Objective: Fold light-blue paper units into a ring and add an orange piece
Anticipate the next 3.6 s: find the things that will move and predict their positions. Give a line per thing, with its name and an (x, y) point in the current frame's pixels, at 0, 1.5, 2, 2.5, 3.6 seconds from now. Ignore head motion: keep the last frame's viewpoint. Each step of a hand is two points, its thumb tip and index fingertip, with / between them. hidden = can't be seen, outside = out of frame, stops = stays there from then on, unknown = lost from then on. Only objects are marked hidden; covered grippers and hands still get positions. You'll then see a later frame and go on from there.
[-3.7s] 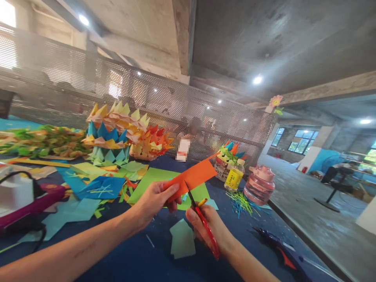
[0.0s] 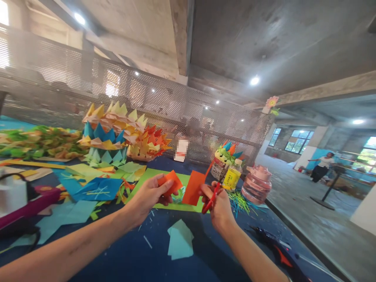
red and yellow scissors: (212, 197) (202, 199) (202, 200) (205, 200) (205, 201)
orange paper sheets: (172, 183) (186, 191) stops
left hand: (178, 178)/(175, 184) (184, 192)/(179, 176) (185, 189)/(185, 197) (180, 184)/(181, 192) (183, 187)/(184, 195)
right hand: (201, 184)/(209, 187) (189, 198)/(195, 189) (190, 195)/(196, 192) (196, 190)/(202, 194) (188, 199)/(204, 191)

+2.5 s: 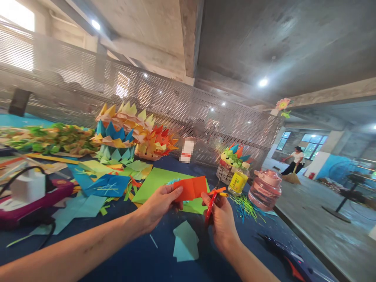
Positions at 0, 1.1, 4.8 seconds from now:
left hand: (188, 185)/(187, 194) (190, 189)/(190, 197) (193, 191)/(190, 208)
right hand: (203, 193)/(209, 197) (195, 201)/(211, 194) unknown

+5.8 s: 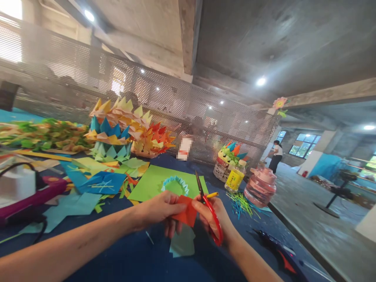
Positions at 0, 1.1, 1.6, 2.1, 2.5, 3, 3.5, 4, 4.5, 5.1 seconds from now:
red and yellow scissors: (208, 206) (200, 215) (200, 216) (201, 216) (218, 205) (221, 207) (223, 209) stops
orange paper sheets: (186, 211) (179, 202) (179, 202) (179, 203) (174, 189) (170, 181) stops
small orange paper offcut: hidden hidden hidden hidden (188, 204) (188, 204) (199, 200) (206, 208) (203, 214) (193, 217)
thin orange paper strip: hidden hidden hidden hidden (192, 194) (192, 194) (194, 205) (197, 215) (194, 225) (192, 228)
left hand: (192, 204)/(183, 223) (188, 197)/(185, 197) (189, 198)/(186, 199) (188, 198)/(185, 201) (181, 186)/(181, 186) (178, 176)/(178, 178) (175, 170)/(176, 172) stops
right hand: (189, 202)/(193, 202) (183, 211)/(185, 214) (182, 213)/(187, 220) (183, 212)/(193, 225) (207, 194)/(212, 197) (203, 196)/(203, 198) (201, 204)/(199, 204) (212, 196)/(207, 198) (206, 198)/(205, 192) (201, 215)/(199, 208)

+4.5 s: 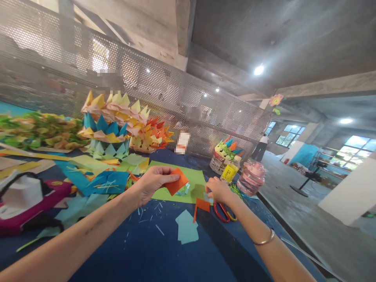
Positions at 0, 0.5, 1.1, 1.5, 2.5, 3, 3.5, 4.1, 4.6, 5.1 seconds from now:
orange paper sheets: (176, 181) (176, 181) (176, 180) (177, 181) (177, 181) (195, 216) (184, 190) (182, 208) (182, 209) (179, 212)
small orange paper offcut: (203, 205) (195, 208) (200, 222) (192, 216) (191, 217) (122, 179) (113, 190) stops
stack of light-blue paper squares: (187, 227) (187, 227) (188, 223) (185, 227) (184, 232) (104, 187) (98, 196) stops
thin orange paper strip: (195, 215) (194, 218) (184, 247) (187, 247) (184, 254) (86, 204) (82, 212) stops
left hand: (182, 176)/(182, 178) (181, 175)/(181, 176) (181, 175)/(182, 176) (182, 175)/(183, 175) (182, 175)/(182, 176) (196, 211)/(199, 206) (189, 186)/(186, 188) (186, 200)/(185, 201) (180, 197)/(183, 199) (182, 232)/(185, 230)
right hand: (205, 191)/(204, 186) (202, 207)/(200, 201) (194, 235)/(189, 212) (188, 229)/(182, 210) (188, 234)/(192, 224) (103, 193)/(106, 178) (179, 179)/(179, 171) (192, 211)/(190, 216) (199, 209)/(193, 211) (194, 223)/(194, 233)

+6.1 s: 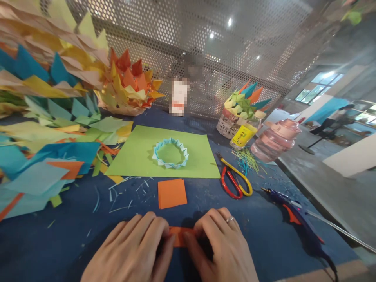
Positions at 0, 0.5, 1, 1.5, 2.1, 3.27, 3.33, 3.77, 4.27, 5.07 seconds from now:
single orange paper square: (181, 237) (181, 237) (180, 243) (178, 250) (164, 244) (165, 240) (165, 240) (165, 237) (167, 239) (169, 255)
right hand: (191, 229)/(198, 239) (188, 235)/(194, 218) (207, 233)/(197, 228) (180, 246)/(180, 227) (177, 249)/(167, 271) (176, 246)/(177, 256) (176, 245)/(177, 256) (176, 244)/(178, 248) (187, 237)/(178, 239) outside/(165, 275)

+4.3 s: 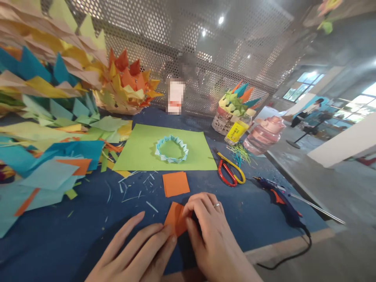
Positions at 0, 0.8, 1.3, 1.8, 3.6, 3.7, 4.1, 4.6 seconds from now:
single orange paper square: (176, 219) (180, 228) (182, 229) (180, 232) (174, 227) (174, 228) (178, 233) (174, 244)
left hand: (162, 257)/(178, 242) (153, 234)/(173, 236) (160, 230)/(176, 240) (173, 236)/(172, 245) unknown
right hand: (192, 217)/(186, 218) (203, 258)/(180, 241) (200, 259)/(183, 239) (196, 269)/(179, 252) (183, 257)/(167, 256) (181, 256)/(168, 259) (186, 261)/(175, 259) (196, 277)/(177, 257)

